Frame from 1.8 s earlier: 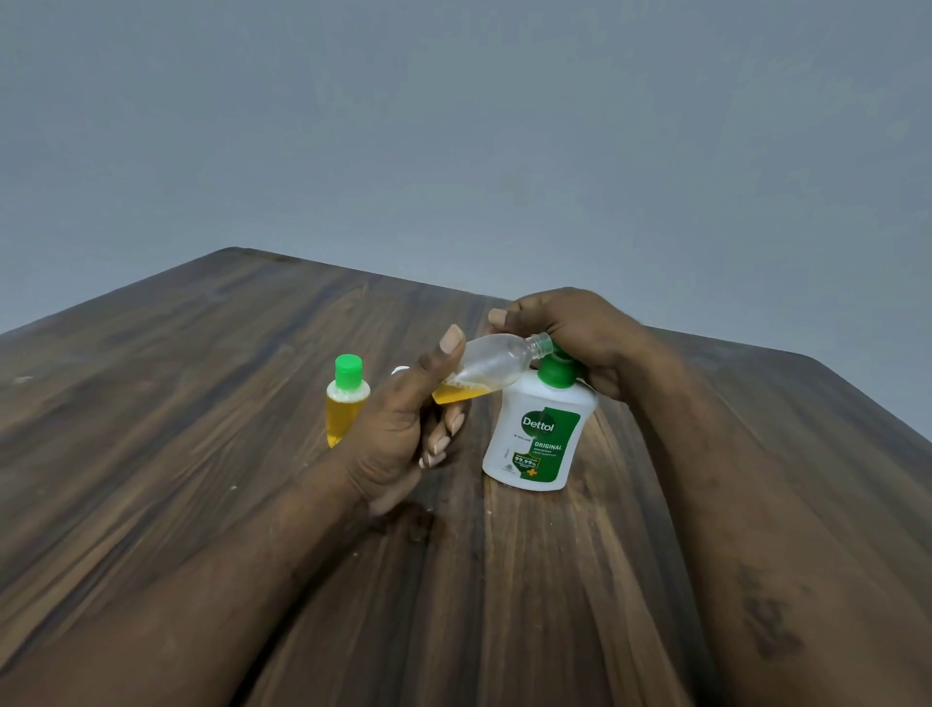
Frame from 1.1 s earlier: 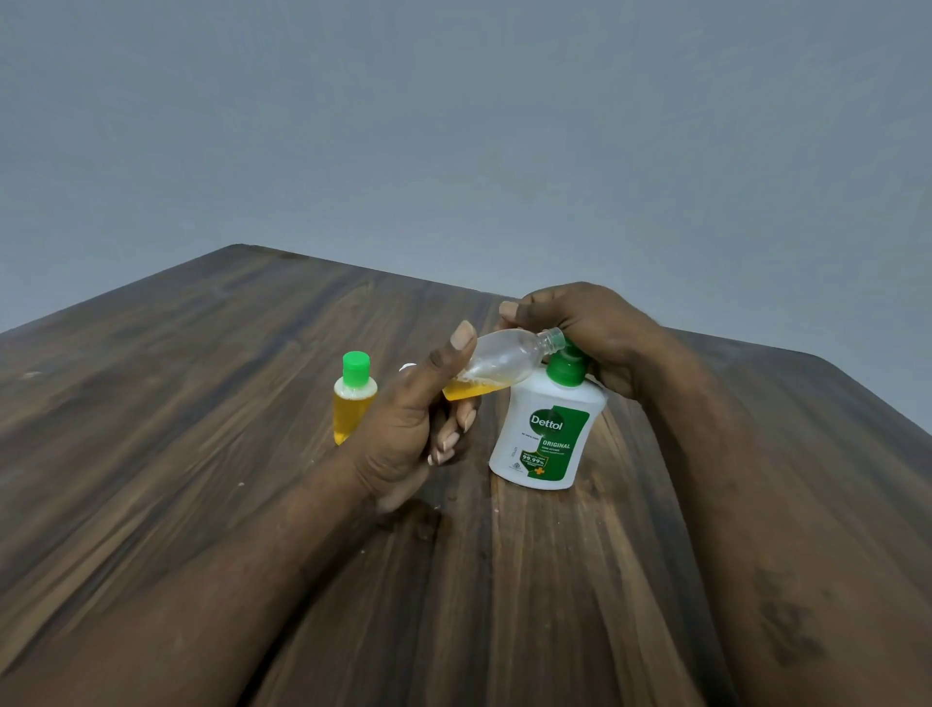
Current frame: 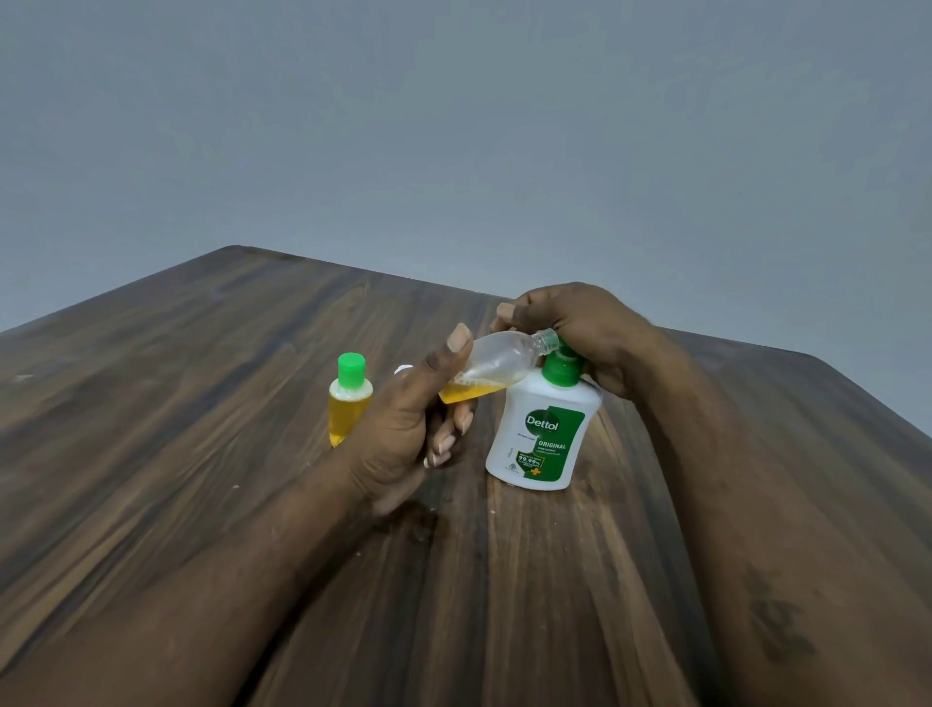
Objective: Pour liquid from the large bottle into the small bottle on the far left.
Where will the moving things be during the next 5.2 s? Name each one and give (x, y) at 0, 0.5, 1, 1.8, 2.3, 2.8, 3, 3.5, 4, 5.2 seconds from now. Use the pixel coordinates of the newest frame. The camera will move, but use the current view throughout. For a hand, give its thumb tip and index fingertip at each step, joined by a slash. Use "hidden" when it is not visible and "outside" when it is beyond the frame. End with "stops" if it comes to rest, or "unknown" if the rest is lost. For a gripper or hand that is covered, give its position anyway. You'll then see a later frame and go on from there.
left hand: (460, 344)/(458, 394) (463, 343)/(464, 392) (459, 343)/(463, 393) (466, 329)/(456, 390) (457, 339)/(452, 397) (460, 338)/(459, 394) (465, 333)/(461, 419) (466, 334)/(460, 419) (464, 331)/(462, 423) (456, 344)/(456, 404)

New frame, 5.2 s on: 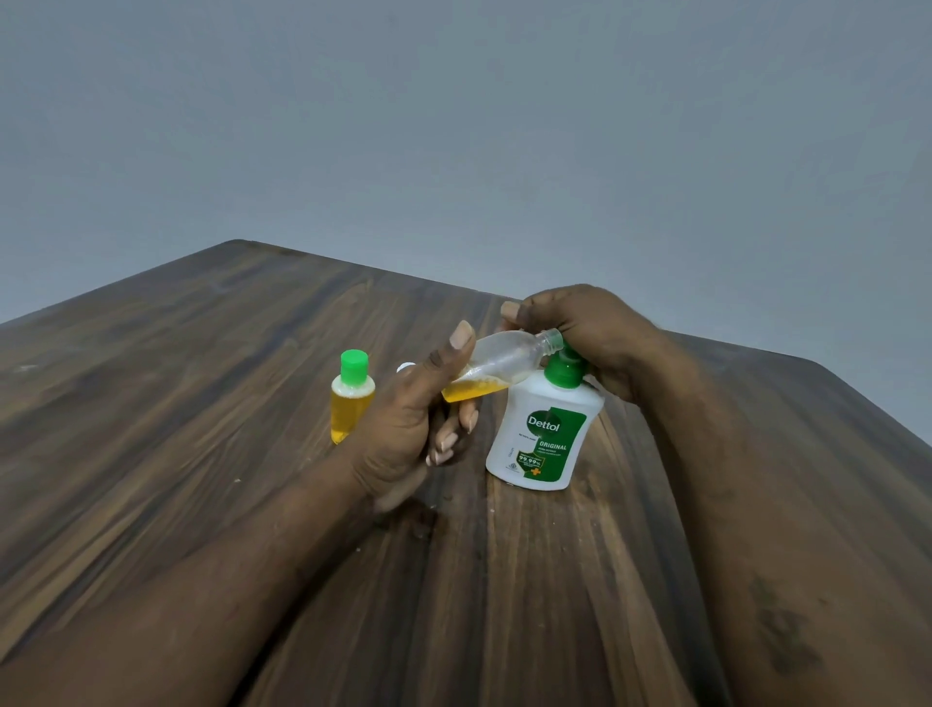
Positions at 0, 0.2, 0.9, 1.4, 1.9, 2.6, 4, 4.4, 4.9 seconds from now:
left hand: (459, 344)/(458, 403) (466, 339)/(461, 393) (470, 335)/(466, 398) (460, 344)/(460, 400) (464, 336)/(460, 399) (465, 330)/(466, 422) (469, 331)/(472, 420) (466, 333)/(468, 426) (476, 338)/(481, 425)
right hand: (496, 312)/(501, 338) (500, 310)/(499, 334) (503, 293)/(504, 321) (495, 312)/(501, 337) (493, 323)/(501, 339) (489, 319)/(502, 339) (530, 242)/(529, 283) (509, 304)/(501, 326) (523, 244)/(511, 292)

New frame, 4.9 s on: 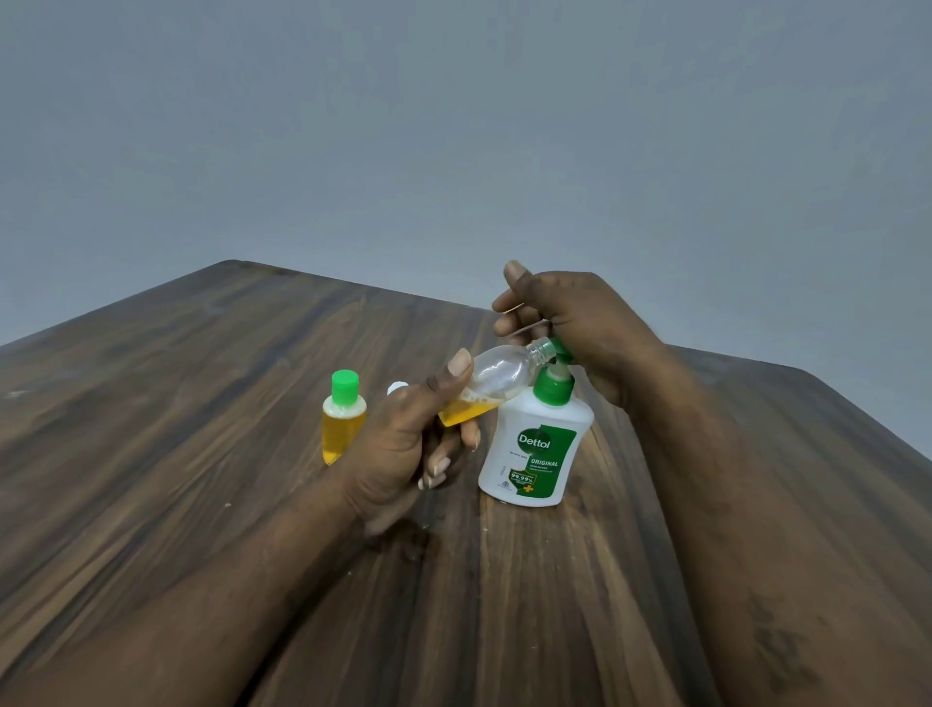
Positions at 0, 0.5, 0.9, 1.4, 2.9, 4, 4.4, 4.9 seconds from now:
left hand: (464, 358)/(471, 444) (458, 367)/(465, 420) (460, 353)/(467, 443) (459, 352)/(469, 439) (446, 344)/(453, 439) (452, 347)/(461, 436) stops
right hand: (510, 263)/(500, 310) (501, 302)/(504, 329) (491, 318)/(519, 344) (522, 251)/(510, 299) (514, 337)/(498, 348) (513, 309)/(508, 329) (511, 282)/(514, 290) (512, 311)/(502, 317)

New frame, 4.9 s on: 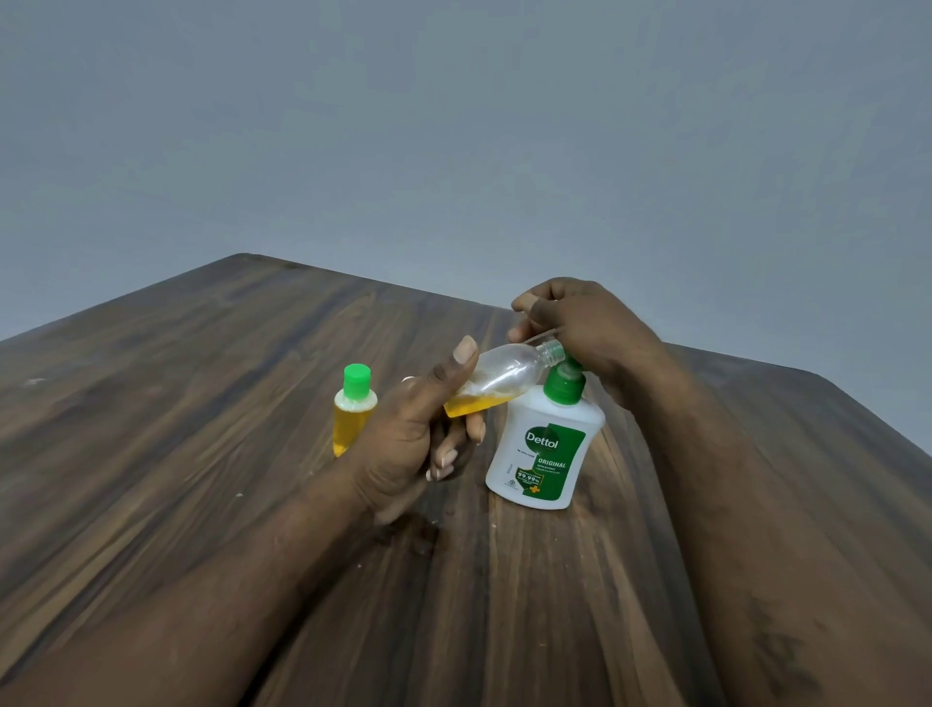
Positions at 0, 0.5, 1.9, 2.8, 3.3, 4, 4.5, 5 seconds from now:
left hand: (470, 342)/(474, 439) (470, 346)/(475, 439) (470, 348)/(478, 436) (472, 344)/(479, 436) (469, 345)/(474, 436) (459, 364)/(473, 410) (465, 359)/(478, 407) (470, 341)/(474, 435)
right hand: (525, 308)/(515, 314) (521, 309)/(515, 324) (534, 242)/(541, 281) (534, 239)/(529, 285) (504, 313)/(510, 341) (506, 290)/(520, 328) (517, 263)/(524, 310) (507, 307)/(509, 341)

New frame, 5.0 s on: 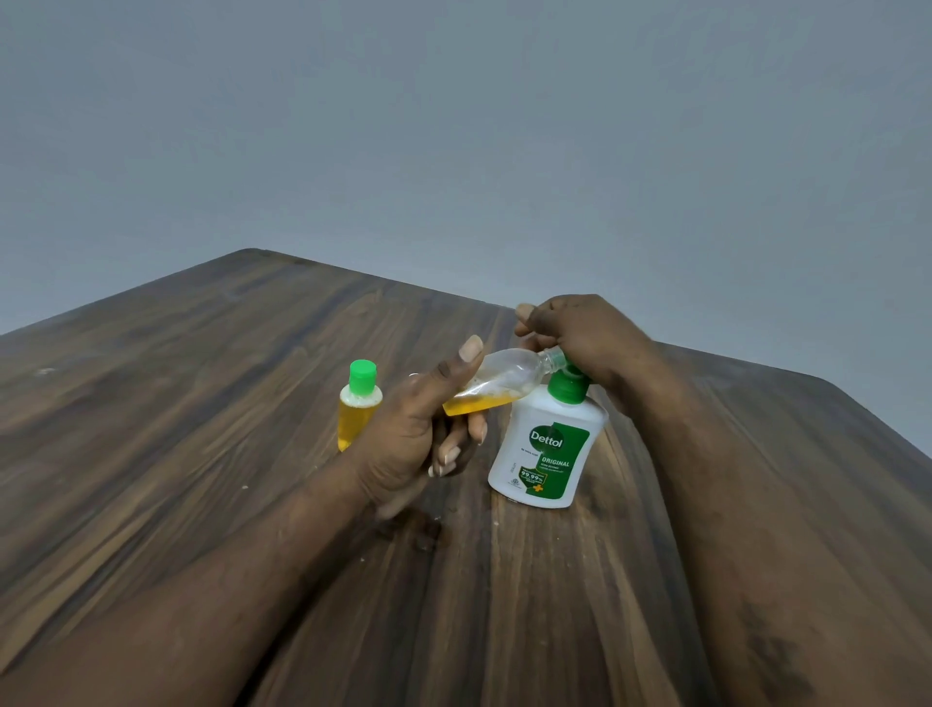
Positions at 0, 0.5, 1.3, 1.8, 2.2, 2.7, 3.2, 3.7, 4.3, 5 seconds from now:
right hand: (514, 306)/(515, 340) (543, 235)/(544, 284) (532, 253)/(543, 297) (507, 313)/(509, 350) (536, 244)/(538, 297) (514, 303)/(511, 343) (549, 234)/(546, 286) (516, 299)/(519, 340) (515, 294)/(518, 332) (535, 246)/(533, 301)

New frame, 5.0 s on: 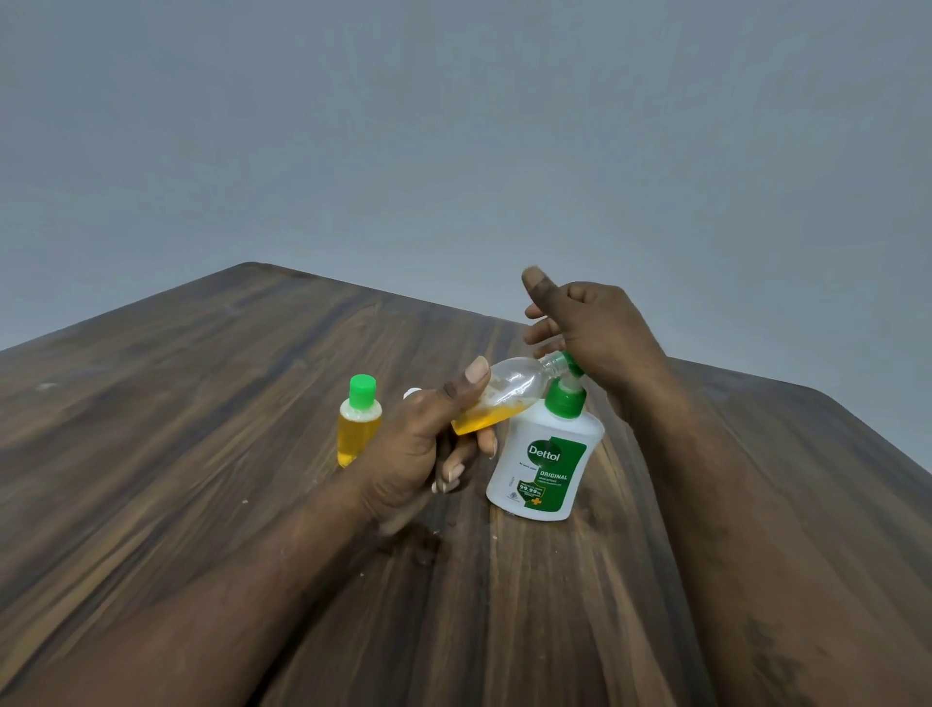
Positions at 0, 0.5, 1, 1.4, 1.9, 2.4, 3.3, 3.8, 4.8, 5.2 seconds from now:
small clear uncapped bottle with yellow liquid: (502, 392) (500, 397) (499, 397) (502, 398) (499, 402) (502, 401) (504, 402) (499, 408) (500, 414) (503, 406)
left hand: (478, 365)/(489, 454) (460, 388)/(474, 427) (483, 362)/(487, 445) (483, 365)/(489, 456) (483, 370)/(488, 459) (485, 372)/(490, 460) (485, 373)/(491, 460) (489, 379)/(487, 466) (495, 397)/(483, 441) (490, 385)/(489, 435)
right hand: (531, 264)/(529, 316) (511, 305)/(513, 347) (503, 320)/(521, 341) (507, 308)/(523, 337) (502, 331)/(518, 358) (524, 275)/(530, 317) (528, 271)/(530, 316) (501, 344)/(509, 364) (509, 324)/(507, 352) (533, 259)/(527, 310)

